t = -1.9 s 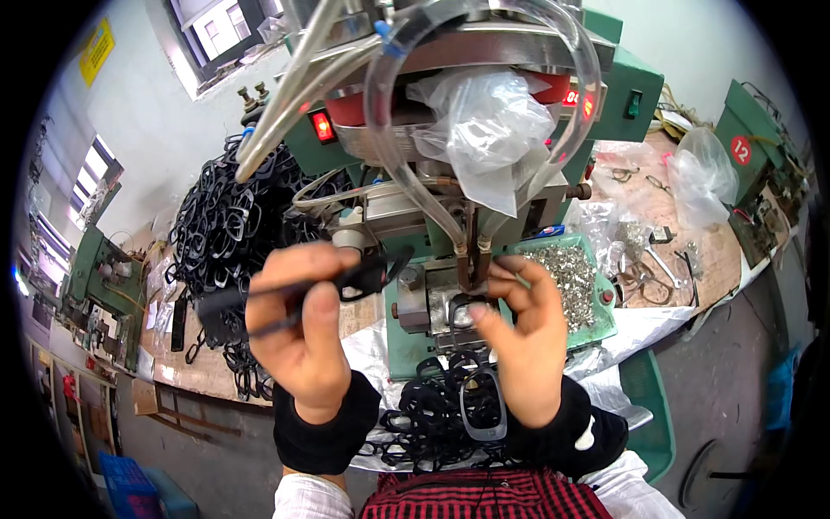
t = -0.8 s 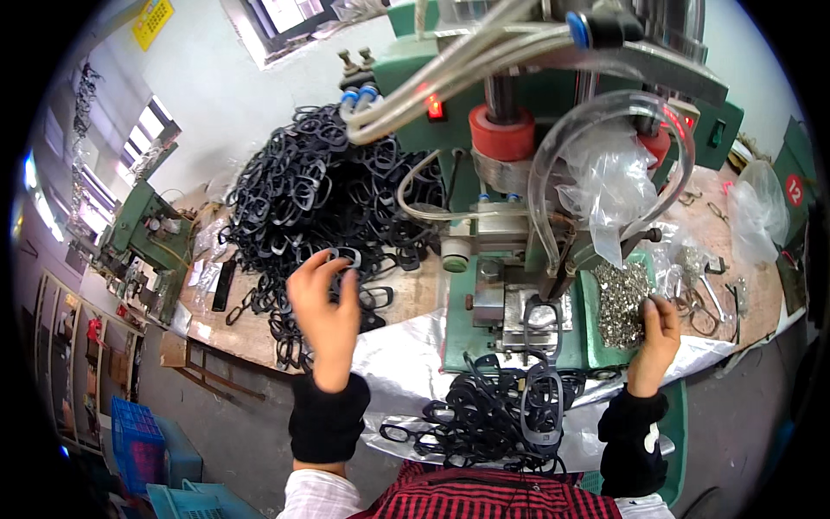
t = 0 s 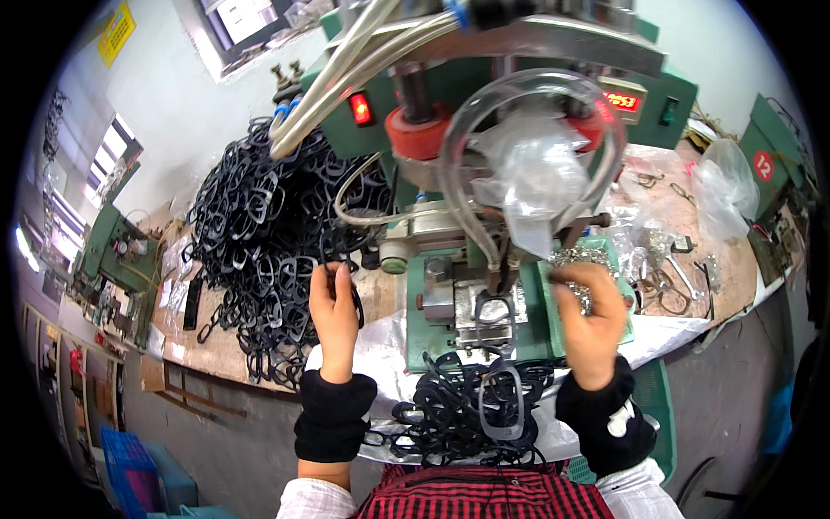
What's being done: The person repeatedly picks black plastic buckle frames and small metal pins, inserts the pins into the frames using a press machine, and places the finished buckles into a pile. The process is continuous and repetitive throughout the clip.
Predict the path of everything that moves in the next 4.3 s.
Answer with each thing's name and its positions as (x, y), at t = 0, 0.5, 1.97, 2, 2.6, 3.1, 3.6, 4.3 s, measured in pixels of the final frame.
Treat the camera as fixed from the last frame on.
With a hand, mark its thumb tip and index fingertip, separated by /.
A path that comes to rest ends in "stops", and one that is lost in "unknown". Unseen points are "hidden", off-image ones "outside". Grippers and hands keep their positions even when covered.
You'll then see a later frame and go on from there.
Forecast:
black plastic eyeglass frame: (337, 262) (353, 269) (505, 362) (505, 362) (505, 362) hidden hidden hidden
black plastic eyeglass frame: hidden hidden hidden hidden (302, 239) (496, 380) (513, 355) (515, 355)
left hand: (346, 271)/(345, 270) (363, 280)/(353, 255) (301, 308)/(280, 299) (295, 317)/(279, 311) (321, 274)/(316, 256) (513, 366)/(523, 381) (519, 338)/(533, 377) (351, 257)/(353, 251)
right hand: (559, 289)/(556, 275) (509, 297)/(532, 251) (618, 306)/(620, 295) (620, 310)/(622, 299) (516, 289)/(546, 247) (550, 308)/(550, 281) (569, 297)/(569, 289) (596, 284)/(597, 272)

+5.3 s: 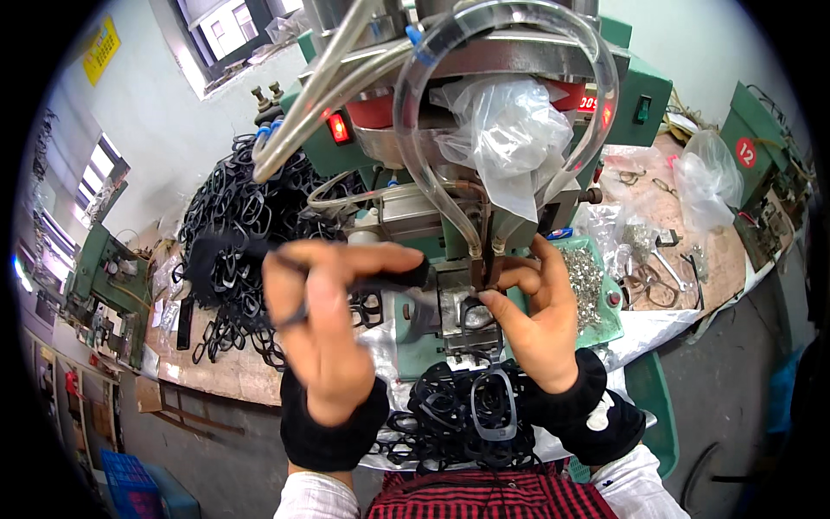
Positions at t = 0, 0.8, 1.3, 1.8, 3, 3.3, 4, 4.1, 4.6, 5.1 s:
black plastic eyeglass frame: (305, 270) (495, 360) (497, 363) (497, 363) hidden hidden hidden hidden hidden hidden
black plastic eyeglass frame: hidden hidden hidden (300, 194) (487, 362) (487, 361) (485, 364) (485, 364) (485, 364) hidden
black plastic eyeglass frame: hidden hidden hidden hidden hidden hidden (356, 298) (357, 293) (346, 286) (335, 280)
left hand: (315, 272)/(344, 263) (499, 338)/(513, 364) (320, 264)/(320, 257) (288, 243)/(291, 204) (499, 348)/(508, 374) (498, 345)/(508, 366) (358, 320)/(360, 317) (351, 315)/(353, 311) (336, 286)/(334, 290) (339, 288)/(348, 263)
right hand: (490, 295)/(524, 234) (551, 301)/(555, 290) (581, 284)/(584, 274) (610, 326)/(612, 318) (579, 309)/(589, 305) (559, 301)/(564, 295) (557, 282)/(559, 274) (580, 298)/(581, 289) (507, 284)/(516, 260) (483, 298)/(505, 250)

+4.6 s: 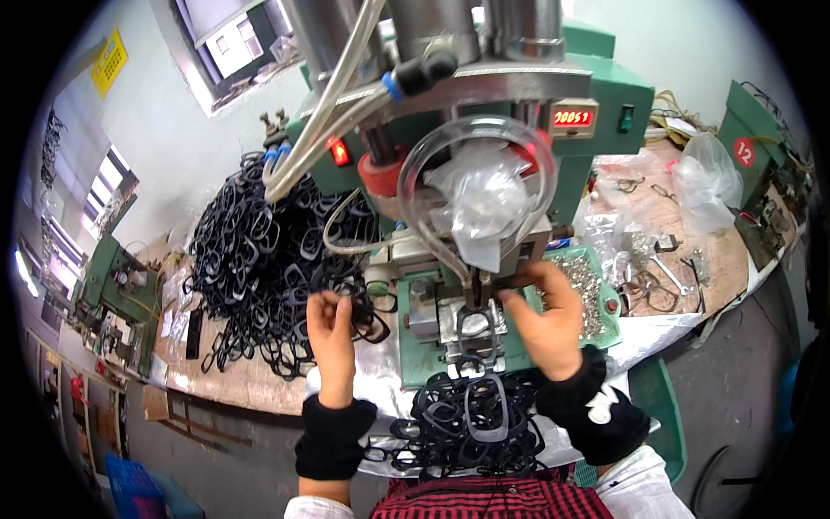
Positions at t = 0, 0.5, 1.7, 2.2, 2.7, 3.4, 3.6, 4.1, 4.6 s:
black plastic eyeglass frame: (353, 298) (341, 291) (487, 372) (487, 372) (487, 372) hidden hidden hidden hidden
black plastic eyeglass frame: hidden hidden hidden (324, 278) (359, 328) (492, 370) (504, 369) stops
left hand: (343, 298)/(341, 302) (344, 298)/(353, 276) (339, 288)/(341, 277) (324, 285)/(329, 273) (324, 301)/(349, 314) (496, 354)/(504, 370) (503, 350)/(515, 372) (301, 307)/(297, 299) (316, 298)/(310, 292)
right hand: (505, 294)/(513, 272) (481, 308)/(503, 262) (573, 298)/(574, 285) (600, 336)/(601, 327) (493, 306)/(513, 267) (563, 310)/(569, 298) (572, 308)/(578, 301) (580, 290)/(578, 282) (607, 332)/(608, 324)

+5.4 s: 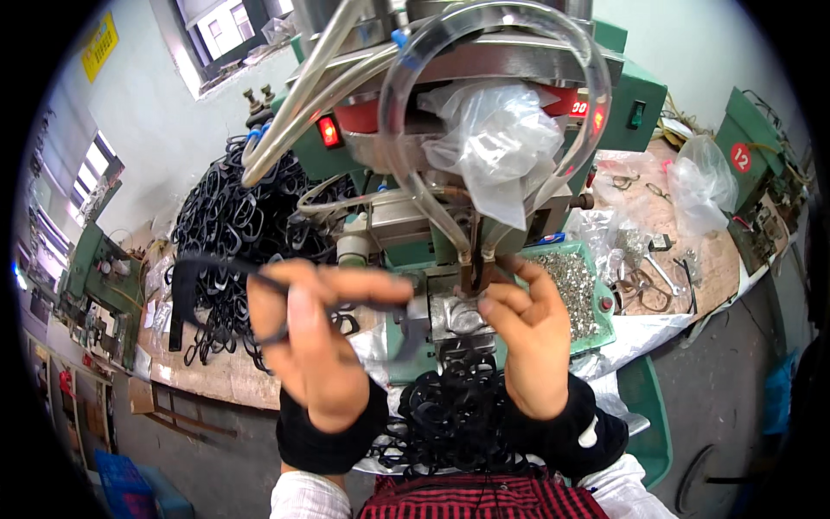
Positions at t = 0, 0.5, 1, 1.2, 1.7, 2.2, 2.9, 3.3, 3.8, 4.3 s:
black plastic eyeglass frame: (296, 305) (478, 366) (480, 371) (480, 371) (480, 371) (480, 371) hidden hidden hidden hidden
black plastic eyeglass frame: hidden hidden hidden hidden (280, 291) (321, 305) (479, 368) stops
left hand: (288, 291)/(319, 280) (487, 350)/(497, 368) (339, 379)/(339, 372) (252, 343)/(248, 337) (274, 289)/(278, 291) (312, 306)/(316, 298) (477, 377)/(492, 370) (467, 391)/(480, 377) (292, 327)/(290, 322) (302, 260)/(301, 260)
right hand: (477, 309)/(499, 258) (558, 304)/(563, 294) (600, 301)/(600, 294) (580, 281)/(580, 270) (601, 324)/(599, 315) (487, 296)/(508, 260) (561, 302)/(566, 288) (553, 291)/(552, 279) (564, 275)/(564, 265) (556, 318)/(559, 309)

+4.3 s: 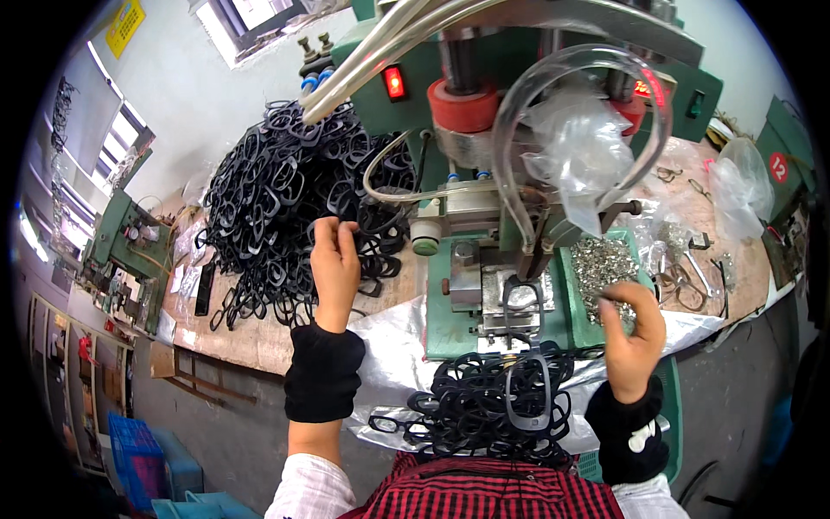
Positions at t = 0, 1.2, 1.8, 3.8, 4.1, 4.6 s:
black plastic eyeglass frame: (342, 210) (354, 245) (523, 348) hidden hidden hidden
black plastic eyeglass frame: hidden hidden hidden (376, 272) (527, 348) (525, 351)
left hand: (343, 225)/(342, 225) (353, 217)/(378, 209) (535, 331)/(539, 352) (390, 273)/(396, 250) (527, 363)/(544, 355) (394, 382)/(410, 378)
right hand: (605, 304)/(609, 295) (537, 284)/(560, 238) (606, 287)/(613, 282) (537, 295)/(556, 240) (605, 291)/(614, 278) (645, 294)/(641, 287)

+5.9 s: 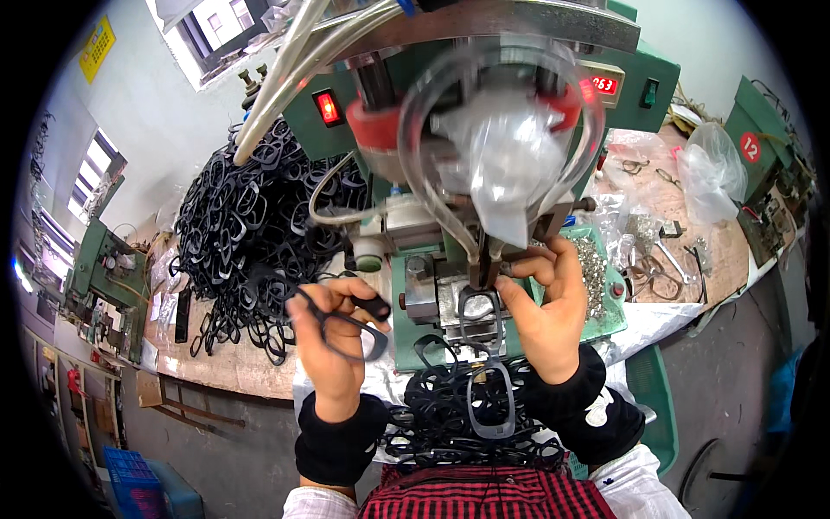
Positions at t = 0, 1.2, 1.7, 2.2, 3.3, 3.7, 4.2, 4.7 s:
black plastic eyeglass frame: (318, 315) (487, 361) (487, 361) (487, 361) hidden hidden hidden hidden
black plastic eyeglass frame: hidden hidden hidden (315, 298) (479, 348) (498, 345) (496, 356) (496, 356)
left hand: (288, 300)/(329, 306) (462, 399)/(465, 390) (328, 318)/(319, 316) (317, 296)/(311, 315) (517, 373)/(504, 382) (523, 417)/(499, 399) (298, 266)/(282, 266) (355, 271)/(337, 255)
right hand: (501, 282)/(535, 234) (569, 292)/(578, 279) (586, 280)/(589, 272) (555, 277)/(552, 267) (579, 285)/(585, 278) (571, 274)/(569, 265) (574, 271)/(575, 260) (582, 303)/(580, 292)

